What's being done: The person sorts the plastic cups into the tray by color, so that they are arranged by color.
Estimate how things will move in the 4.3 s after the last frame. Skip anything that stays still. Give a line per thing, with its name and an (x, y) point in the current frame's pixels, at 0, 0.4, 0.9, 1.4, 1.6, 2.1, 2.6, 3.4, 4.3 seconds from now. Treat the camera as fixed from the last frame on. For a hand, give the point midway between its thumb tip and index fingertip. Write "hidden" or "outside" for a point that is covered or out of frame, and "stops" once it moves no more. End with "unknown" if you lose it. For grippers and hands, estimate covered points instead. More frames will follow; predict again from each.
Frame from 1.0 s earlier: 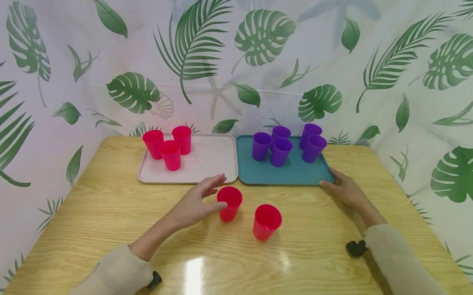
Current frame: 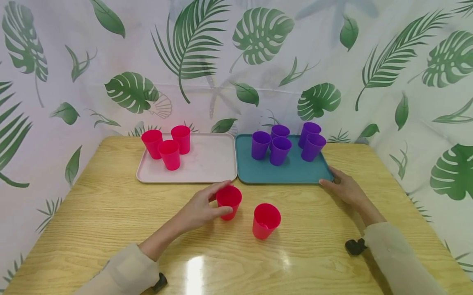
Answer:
red plastic cup: (228, 202) (229, 199) (227, 177) (218, 153) (214, 147) (206, 138) (204, 143) stops
left hand: (239, 190) (239, 185) (238, 166) (229, 143) (225, 136) (215, 128) (214, 133) (214, 136) (212, 138)

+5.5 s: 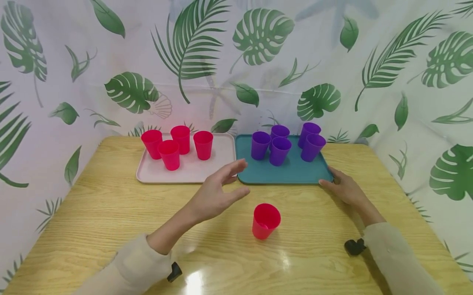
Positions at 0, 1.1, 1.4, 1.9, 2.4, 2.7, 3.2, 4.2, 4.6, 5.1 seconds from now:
red plastic cup: (265, 221) (265, 221) (265, 221) (265, 222) (261, 215) (256, 205) (238, 184) (200, 162) (193, 160) (193, 159)
left hand: (253, 173) (273, 207) (273, 208) (273, 208) (268, 201) (263, 192) (247, 173) (210, 151) (205, 149) (205, 149)

